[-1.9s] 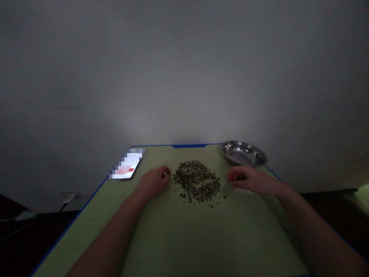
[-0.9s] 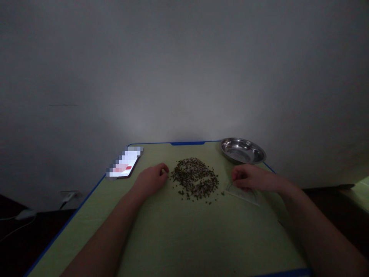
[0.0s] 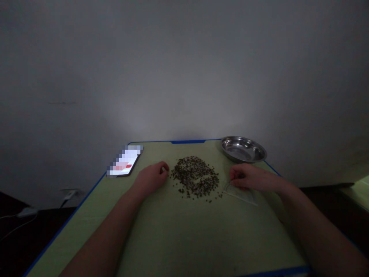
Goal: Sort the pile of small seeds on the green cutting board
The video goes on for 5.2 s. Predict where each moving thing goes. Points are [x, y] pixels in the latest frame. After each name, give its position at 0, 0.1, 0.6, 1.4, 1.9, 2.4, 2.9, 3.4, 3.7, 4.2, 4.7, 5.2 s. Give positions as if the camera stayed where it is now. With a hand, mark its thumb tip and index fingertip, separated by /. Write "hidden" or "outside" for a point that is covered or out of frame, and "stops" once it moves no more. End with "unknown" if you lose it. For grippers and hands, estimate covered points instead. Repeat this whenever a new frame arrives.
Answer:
clear plastic protractor: [241, 192] [244, 194] [241, 192] [238, 191] [232, 198] [228, 197] [224, 200] [221, 205] [218, 213] [224, 196] [221, 196] [220, 198]
small bunch of dark seeds: hidden hidden hidden hidden hidden hidden hidden [216, 212] [215, 221] [207, 227] stops
right hand: [232, 184]/[234, 183] [234, 186]/[236, 184] [231, 184]/[233, 183] [228, 181]/[230, 181] [221, 187]/[223, 186] [220, 185]/[221, 186] [215, 190]/[216, 189] [212, 194]/[214, 194] [209, 201]/[210, 202] [218, 188]/[213, 189] [214, 185]/[209, 185] [211, 187]/[207, 186]

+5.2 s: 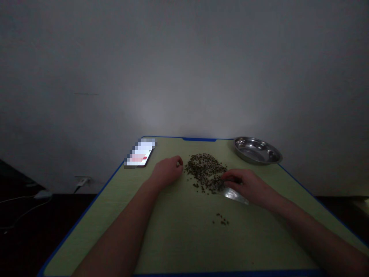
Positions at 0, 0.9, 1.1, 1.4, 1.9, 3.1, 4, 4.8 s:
clear plastic protractor: [234, 194] [224, 192] [220, 192] [216, 196] [216, 216] [220, 258] [215, 256] [254, 248]
small bunch of dark seeds: [221, 220] [221, 220] [221, 220] [221, 220] [219, 227] hidden hidden hidden
right hand: [226, 183]/[221, 182] [216, 182]/[211, 182] [215, 184]/[209, 184] [212, 189]/[206, 190] [211, 206]/[206, 206] [210, 244]/[204, 245] [204, 239]/[197, 241] [239, 226]/[238, 230]

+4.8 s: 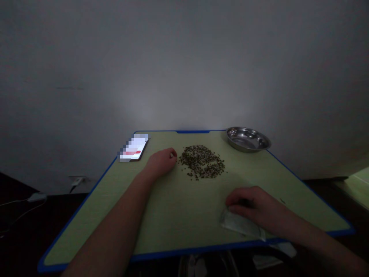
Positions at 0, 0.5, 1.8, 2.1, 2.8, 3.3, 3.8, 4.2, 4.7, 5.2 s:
clear plastic protractor: [242, 224] [230, 231] [208, 170] [207, 177] [209, 177] [207, 173] [202, 169] stops
right hand: [230, 207]/[228, 211] [221, 217]/[218, 221] [207, 165]/[200, 165] [206, 172]/[199, 174] [206, 172]/[201, 172] [204, 168]/[199, 167] [200, 165]/[196, 167] stops

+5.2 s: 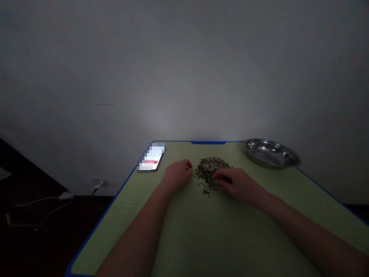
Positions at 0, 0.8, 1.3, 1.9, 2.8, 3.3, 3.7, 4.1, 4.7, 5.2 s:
clear plastic protractor: [221, 186] [219, 187] [217, 185] [214, 185] [205, 199] [214, 227] [216, 244] [216, 258] [233, 276] [244, 203]
small bunch of dark seeds: hidden hidden hidden [205, 192] [206, 207] [213, 238] [218, 256] [223, 266] hidden hidden
right hand: [218, 181]/[213, 183] [216, 181]/[211, 181] [214, 180]/[211, 181] [211, 178]/[207, 179] [201, 190]/[197, 193] [204, 218]/[201, 217] [205, 234]/[201, 232] [204, 246]/[200, 244] [220, 260]/[215, 258] [237, 193]/[236, 195]

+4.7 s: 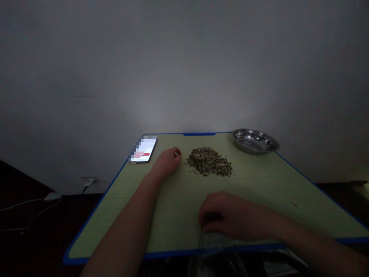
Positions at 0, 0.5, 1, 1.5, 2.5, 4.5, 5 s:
clear plastic protractor: [218, 242] [229, 185] [231, 216] [231, 231] [230, 235] hidden hidden
right hand: [207, 232]/[203, 231] [223, 177]/[222, 178] [220, 204]/[217, 205] [220, 218]/[215, 218] [222, 223]/[217, 221] unknown

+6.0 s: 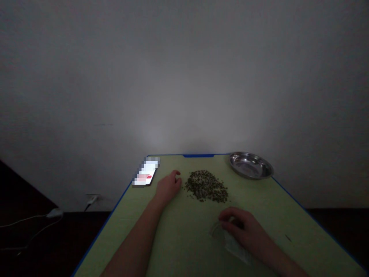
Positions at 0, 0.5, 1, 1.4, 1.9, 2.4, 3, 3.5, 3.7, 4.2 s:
clear plastic protractor: [231, 242] [231, 240] [230, 235] [230, 236] [231, 236] [231, 237] [231, 243] [231, 203] [229, 192] [215, 175]
left hand: [179, 179]/[179, 175] [178, 175]/[177, 169] outside outside outside outside outside [179, 270]/[182, 258] [183, 210]/[183, 202] [175, 175]/[176, 173]
right hand: [223, 224]/[219, 223] [225, 226]/[221, 227] [226, 222]/[223, 222] [225, 222]/[223, 221] [226, 222]/[223, 221] [225, 223]/[223, 223] [226, 226]/[223, 227] [232, 199]/[230, 204] [233, 184]/[236, 195] [217, 171]/[214, 171]

